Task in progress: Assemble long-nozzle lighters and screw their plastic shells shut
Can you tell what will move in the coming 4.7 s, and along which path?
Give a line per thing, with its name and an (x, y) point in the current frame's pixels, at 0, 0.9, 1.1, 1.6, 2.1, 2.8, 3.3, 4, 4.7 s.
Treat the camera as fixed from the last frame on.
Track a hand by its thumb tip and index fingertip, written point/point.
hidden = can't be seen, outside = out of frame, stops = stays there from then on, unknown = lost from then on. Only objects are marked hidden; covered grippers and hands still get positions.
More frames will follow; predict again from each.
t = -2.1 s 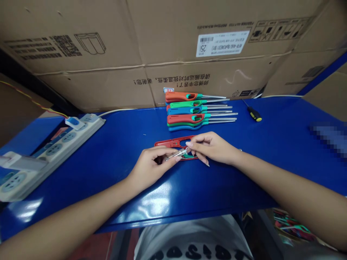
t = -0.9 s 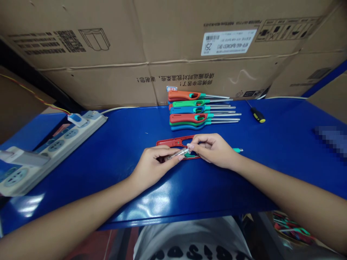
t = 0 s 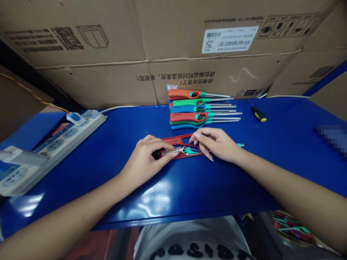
left hand: (177, 154)/(175, 151) (176, 157)/(180, 156) (176, 158)/(179, 156) (177, 157)/(179, 157) (177, 157)/(179, 157) (176, 158)/(179, 156) (175, 159)/(179, 156) (184, 173)/(192, 157) (184, 172)/(192, 155)
right hand: (192, 134)/(192, 144) (192, 137)/(191, 143) (190, 150)/(184, 146) (191, 157)/(181, 153) (191, 158)/(180, 156) (192, 159)/(181, 156) (196, 155)/(187, 151) (196, 152)/(195, 152) (200, 149)/(196, 150)

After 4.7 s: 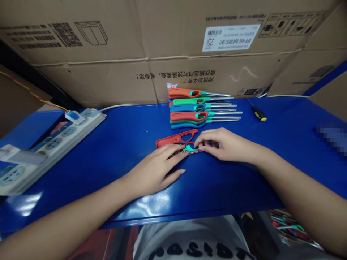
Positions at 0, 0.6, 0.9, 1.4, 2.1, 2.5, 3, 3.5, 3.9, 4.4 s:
red plastic half shell: (177, 138) (177, 138) (177, 138) (176, 139) (184, 139) (185, 143) (182, 151) (181, 152) (181, 152) (181, 149)
left hand: (184, 171)/(192, 154) (184, 171)/(192, 154) (184, 171)/(193, 154) (182, 169)/(192, 155) (175, 151)/(178, 137) (176, 153)/(177, 142) (172, 159)/(175, 151) (173, 160)/(175, 152) (173, 160)/(175, 151) (175, 156)/(175, 150)
right hand: (200, 148)/(196, 149) (201, 149)/(202, 150) (200, 149)/(202, 150) (202, 137)/(192, 139) (199, 135)/(199, 130) (196, 147)/(190, 134) (193, 156)/(188, 146) (193, 158)/(188, 147) (194, 156)/(188, 146) (195, 153)/(194, 150)

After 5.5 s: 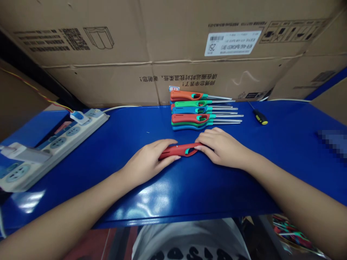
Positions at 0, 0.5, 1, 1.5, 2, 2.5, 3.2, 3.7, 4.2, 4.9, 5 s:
red long-nozzle lighter body: (183, 151) (183, 149) (184, 153) (184, 149) (185, 148) (185, 151) (181, 143) (179, 140) (185, 150) (181, 151) (181, 152)
left hand: (178, 159)/(178, 146) (176, 157)/(180, 144) (179, 163)/(183, 151) (177, 159)/(180, 149) (177, 156)/(179, 150) (179, 159)/(181, 151) (174, 150)/(175, 142) (172, 148)/(173, 138) (178, 159)/(177, 152) (180, 154)/(171, 166) (180, 155)/(171, 168)
right hand: (196, 147)/(198, 149) (196, 155)/(195, 148) (196, 153)/(196, 153) (200, 146)/(199, 146) (197, 148)/(197, 146) (198, 149)/(200, 150) (212, 139)/(212, 132) (215, 135)/(216, 135) (202, 145)/(205, 145) (201, 149)/(197, 147) (202, 149)/(197, 148)

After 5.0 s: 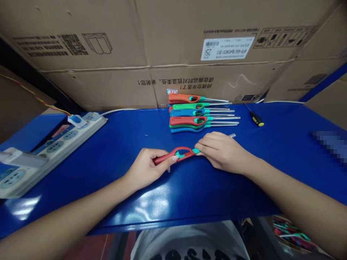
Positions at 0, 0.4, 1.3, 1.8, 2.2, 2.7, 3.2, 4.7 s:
red long-nozzle lighter body: (179, 155) (179, 158) (184, 150) (188, 152) (193, 154) (194, 155) (193, 160) (201, 156)
black and yellow screwdriver: (256, 118) (256, 118) (256, 118) (256, 118) (256, 118) (268, 108) (171, 127) (214, 123)
left hand: (178, 157)/(169, 171) (177, 163)/(170, 169) (174, 158)/(174, 148) (178, 161)/(179, 149) (176, 162)/(180, 151) (175, 162)/(182, 152) (177, 166)/(186, 157) (182, 162)/(184, 149)
right hand: (200, 152)/(195, 150) (198, 155)/(194, 153) (204, 146)/(202, 145) (207, 148)/(209, 148) (225, 128)/(229, 130) (259, 109)/(262, 108) (173, 131)/(171, 124) (219, 101)/(212, 119)

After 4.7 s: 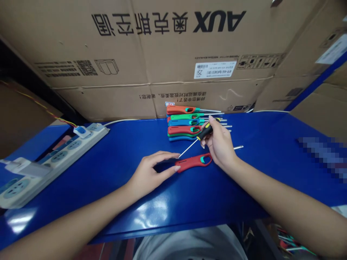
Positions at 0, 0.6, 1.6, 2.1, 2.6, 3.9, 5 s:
red long-nozzle lighter body: (196, 162) (194, 162) (194, 162) (194, 162) (194, 162) (189, 164) (187, 164)
black and yellow screwdriver: (204, 132) (197, 137) (194, 136) (193, 143) (194, 150) (195, 139) (191, 140)
left hand: (179, 168)/(181, 156) (176, 168)/(178, 168) (180, 174)/(181, 175) (183, 180)/(185, 182) (183, 182)/(185, 184) (182, 175)/(183, 162) (179, 173)/(183, 161)
right hand: (209, 114)/(205, 129) (201, 119)/(198, 133) (192, 130)/(189, 125) (184, 152)/(179, 124) (181, 163)/(172, 137) (186, 148)/(190, 120) (185, 150)/(186, 123)

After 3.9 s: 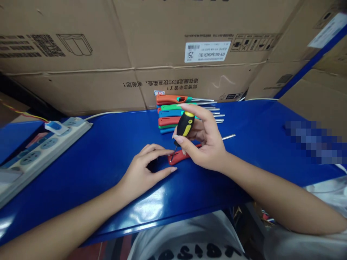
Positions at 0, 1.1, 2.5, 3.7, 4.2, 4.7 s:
red long-nozzle lighter body: (181, 156) (180, 157) (189, 156) stops
black and yellow screwdriver: (184, 128) (181, 129) (179, 132) (182, 135) (186, 138) (178, 133)
left hand: (174, 168)/(175, 155) (171, 166)/(175, 153) (180, 167)/(179, 160) stops
right hand: (176, 140)/(180, 108) (175, 142)/(176, 111) (173, 147)/(165, 121) (175, 141)/(169, 124) (177, 144)/(169, 130) (179, 135)/(165, 117)

